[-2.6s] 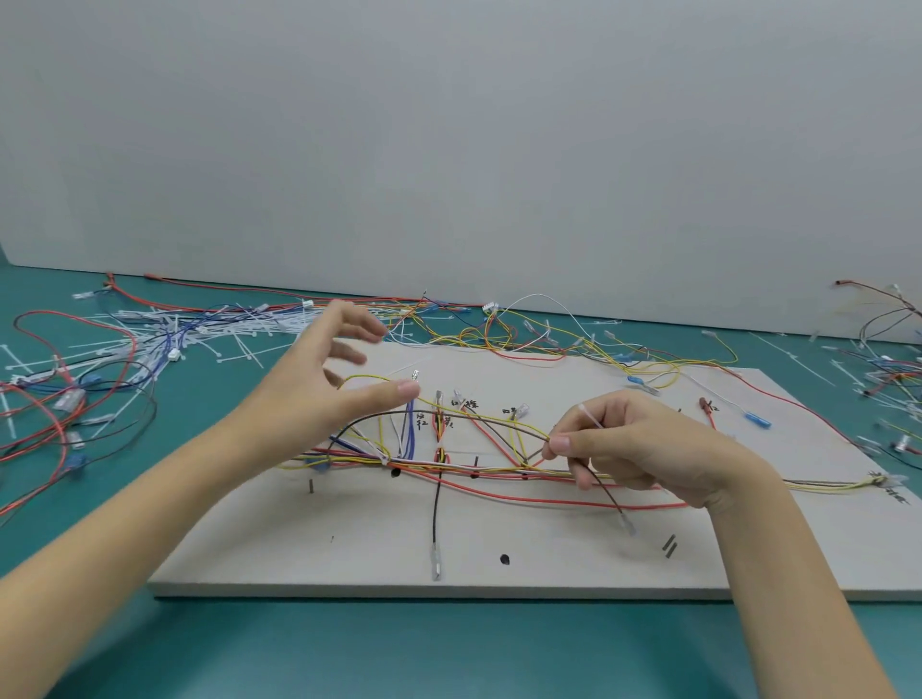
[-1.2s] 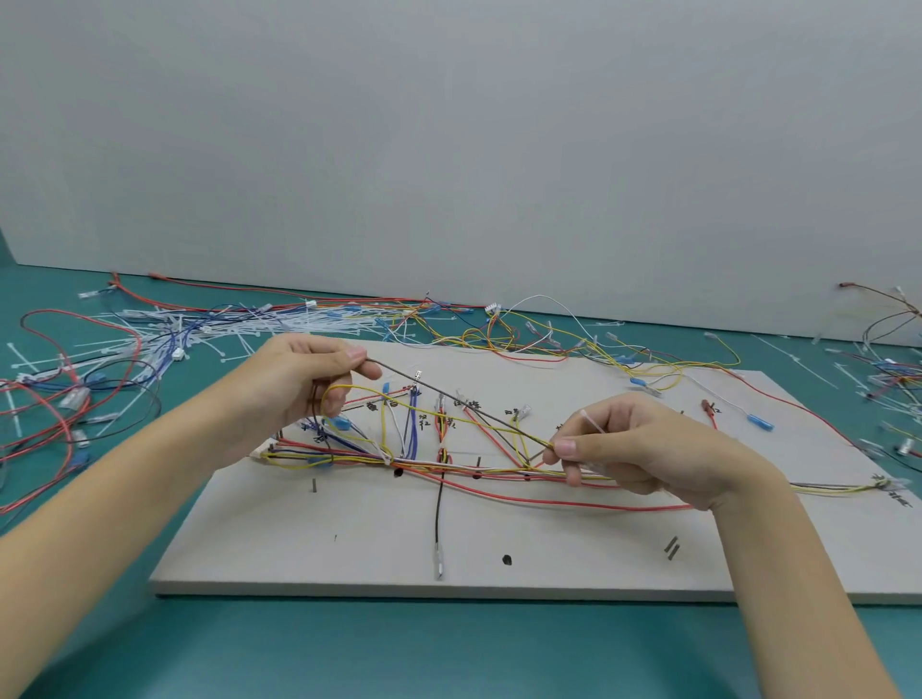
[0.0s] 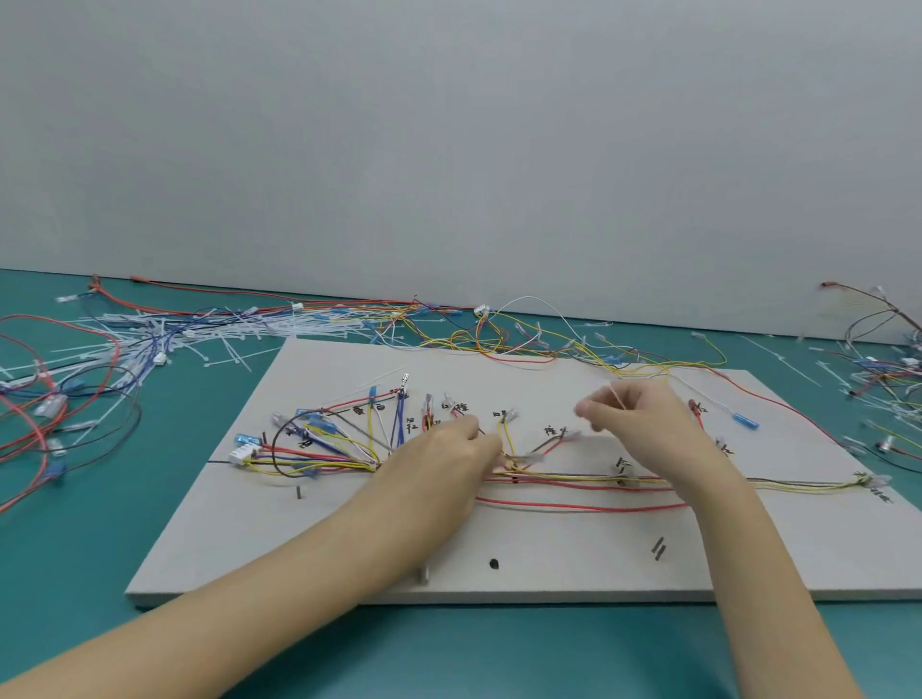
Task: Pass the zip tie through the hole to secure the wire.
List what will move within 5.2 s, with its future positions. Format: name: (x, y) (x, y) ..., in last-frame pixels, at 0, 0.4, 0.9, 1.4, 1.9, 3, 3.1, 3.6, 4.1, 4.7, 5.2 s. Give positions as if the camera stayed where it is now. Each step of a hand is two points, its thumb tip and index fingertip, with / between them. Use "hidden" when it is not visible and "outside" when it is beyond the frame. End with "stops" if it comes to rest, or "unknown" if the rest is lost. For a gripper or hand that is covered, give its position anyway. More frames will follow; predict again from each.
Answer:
yellow and black wire pair with white connector: (346, 455) (345, 458) (335, 456) (264, 419) (317, 445) (378, 474) (378, 473) (331, 462) (435, 473) (404, 469) (397, 468)
white zip tie: (617, 395) (602, 409) (579, 401) (555, 393) (529, 385) (578, 441) (577, 440) (549, 422) (504, 399) (508, 386) (519, 361)
left hand: (481, 443)/(488, 449) (489, 450)/(472, 460) (462, 434)/(456, 446) (387, 402)/(374, 415) (464, 401)/(454, 420) (522, 476)/(532, 486) (520, 477)/(530, 487) (489, 479)/(497, 486) (428, 471)/(436, 479) (397, 468)/(400, 468) (385, 465)/(393, 472)
right hand: (577, 401)/(581, 421) (558, 422)/(569, 431) (550, 414)/(557, 420) (482, 385)/(486, 391) (492, 383)/(482, 410) (550, 495)/(556, 489) (549, 495)/(555, 491) (532, 438)/(553, 459) (512, 392)/(489, 407) (514, 381)/(490, 396) (526, 357)/(516, 353)

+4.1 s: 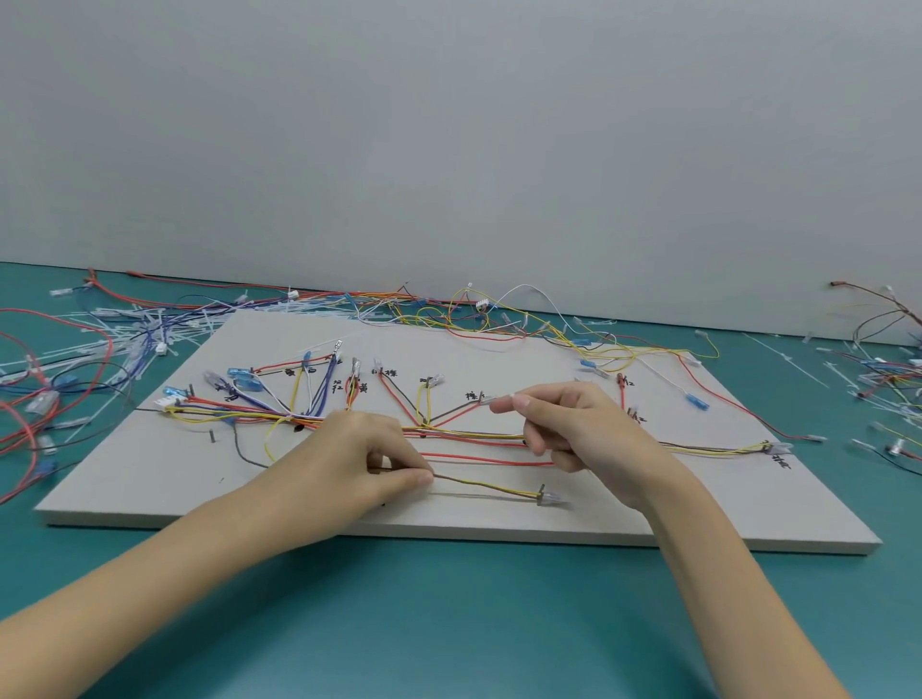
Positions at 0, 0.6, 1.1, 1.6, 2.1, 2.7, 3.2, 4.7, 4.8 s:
yellow and black wire pair with white connector: (435, 476) (404, 472) (396, 470) (394, 471) (388, 468) (397, 492) stops
white zip tie: (507, 399) (511, 386) (523, 361) (500, 344) (411, 436) (381, 491) (383, 467) stops
left hand: (429, 473)/(437, 481) (396, 470)/(400, 470) (384, 466)/(393, 474) (385, 467)/(394, 475) (378, 467)/(394, 464) (364, 498)/(401, 498) (397, 483)/(387, 506) (393, 485)/(377, 509) (393, 484)/(377, 508)
right hand: (515, 393)/(491, 408) (517, 381)/(493, 396) (530, 357)/(520, 352) (510, 345)/(496, 343) (420, 408)/(406, 410) (396, 430)/(386, 430) (395, 433)/(387, 437) (379, 439)/(375, 442) (381, 440)/(376, 442)

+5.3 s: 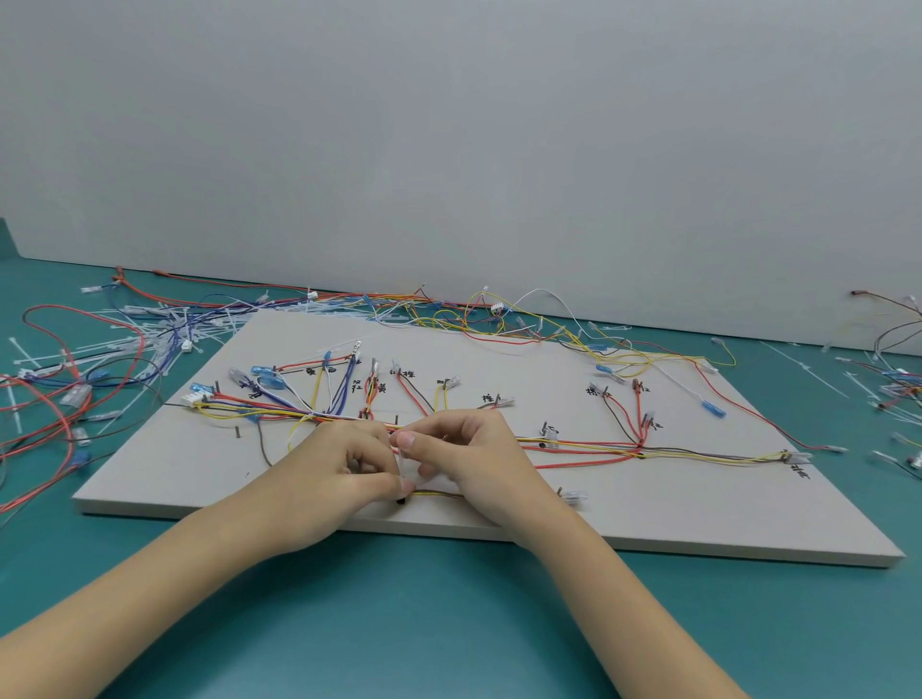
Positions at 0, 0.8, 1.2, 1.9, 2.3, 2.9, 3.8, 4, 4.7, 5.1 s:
white zip tie: (399, 467) (399, 469) (398, 472) (394, 487) (398, 480) (400, 475) stops
left hand: (417, 487)/(396, 507) (413, 483)/(401, 507) (414, 485)/(402, 505) (392, 480)/(394, 498) (397, 487)/(397, 486) (411, 481)/(401, 468) (416, 498)/(402, 501) (412, 498)/(402, 500) (410, 493)/(405, 492) (416, 500)/(407, 497)
right hand: (402, 439)/(396, 441) (396, 441)/(394, 451) (396, 455)/(392, 454) (389, 476)/(393, 474) (391, 463)/(395, 475) (399, 453)/(404, 462) (406, 434)/(409, 442) (392, 461)/(399, 455) (398, 470)/(398, 458) (402, 457)/(406, 449)

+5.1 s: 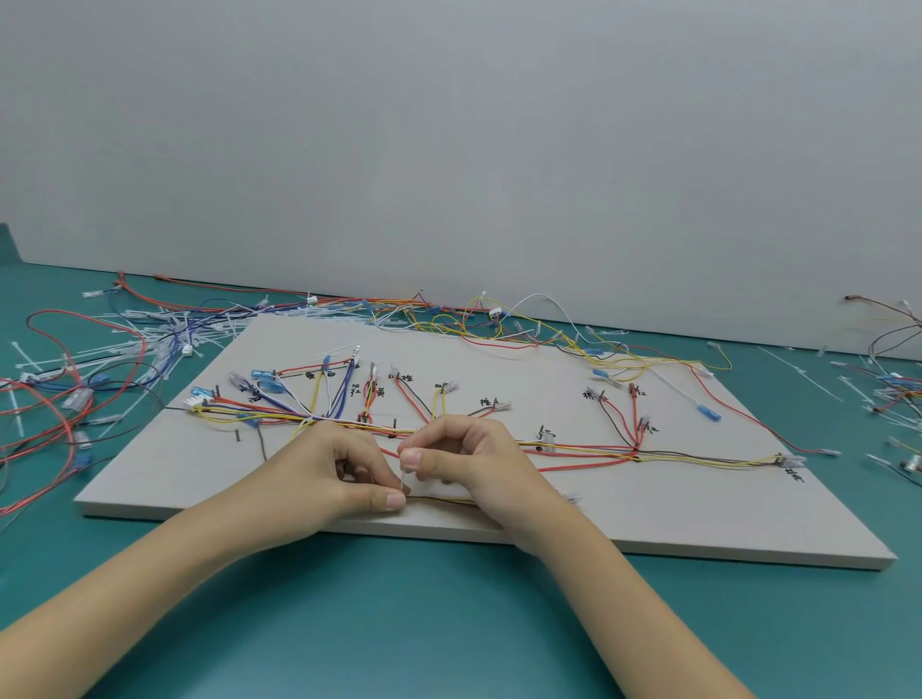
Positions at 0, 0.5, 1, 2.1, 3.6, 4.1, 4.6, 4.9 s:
yellow and black wire pair with white connector: (412, 499) (416, 502) (416, 495) (414, 505) (385, 485) stops
white zip tie: (403, 480) (398, 477) (404, 481) (403, 483) (412, 465) stops
left hand: (414, 503)/(405, 499) (415, 507)/(406, 502) (412, 503)/(402, 489) (410, 508)/(392, 507) (322, 348)/(320, 358) (302, 351)/(298, 361) (306, 348)/(304, 359) (309, 310)/(299, 319)
right hand: (400, 460)/(404, 452) (393, 466)/(400, 459) (397, 462)/(404, 458) (398, 460)/(405, 468) (401, 446)/(402, 479) (400, 446)/(403, 480) (400, 447)/(402, 482) (417, 436)/(403, 460)

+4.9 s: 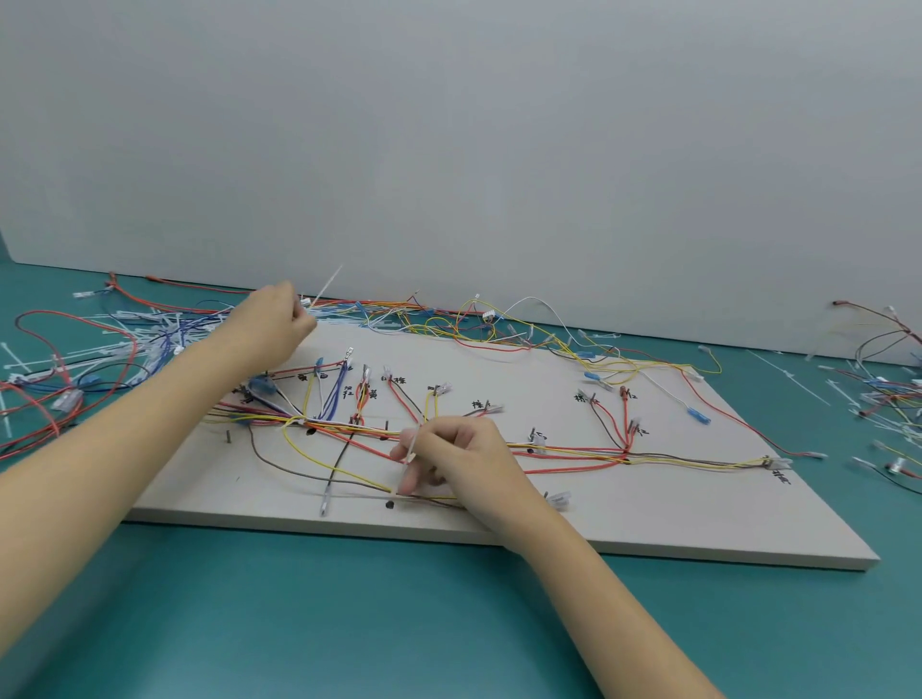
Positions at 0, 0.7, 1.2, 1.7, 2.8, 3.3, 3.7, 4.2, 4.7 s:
white zip tie: (326, 285) (456, 360) (440, 387) (466, 379) (417, 348) (392, 390) (387, 412) stops
left hand: (302, 312)/(292, 321) (446, 388)/(443, 402) (450, 354)/(454, 360) (437, 411)/(436, 414) (377, 420)/(374, 421) (379, 432)/(386, 430) (374, 431)/(380, 434) (377, 477)/(387, 446) (390, 464)/(387, 454)
right hand: (408, 438)/(394, 461) (448, 386)/(444, 385) (442, 408)/(436, 415) (479, 370)/(465, 379) (427, 345)/(425, 339) (401, 380)/(399, 369) (392, 405)/(385, 388) stops

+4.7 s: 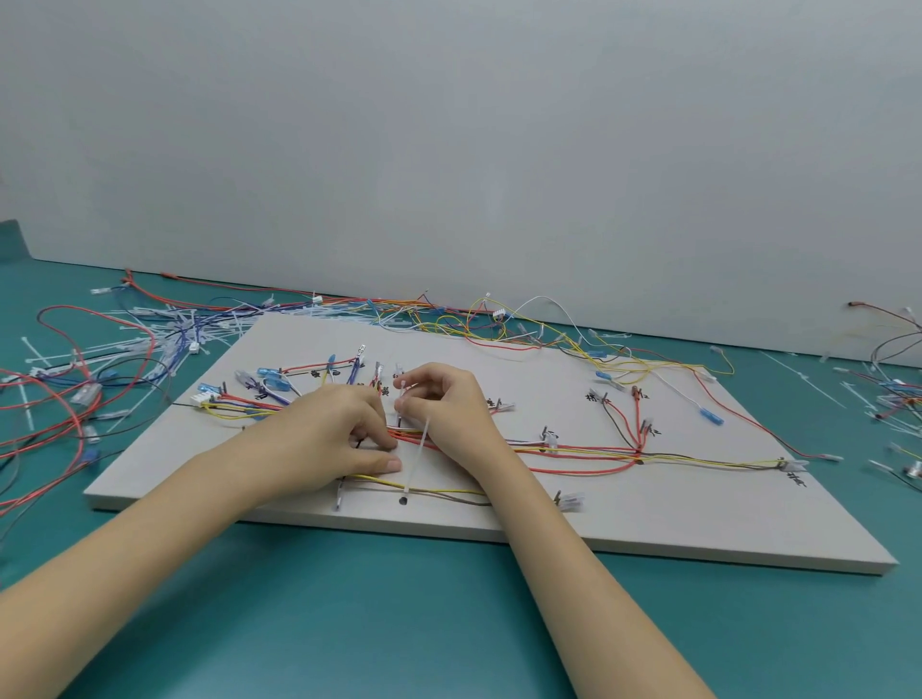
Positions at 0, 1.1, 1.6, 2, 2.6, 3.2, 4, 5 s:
left hand: (403, 461)/(399, 451) (399, 400)/(398, 421) (408, 410)/(416, 416) (404, 415)/(387, 404) (401, 415)/(387, 407) (400, 413)/(396, 405) (400, 409)/(385, 400) (409, 407)/(406, 406)
right hand: (402, 401)/(396, 386) (405, 383)/(397, 388) (403, 390)/(396, 392) (406, 394)/(397, 396) (405, 396)/(397, 397) (406, 396)/(397, 396) (402, 398)/(396, 403) (407, 394)/(401, 405)

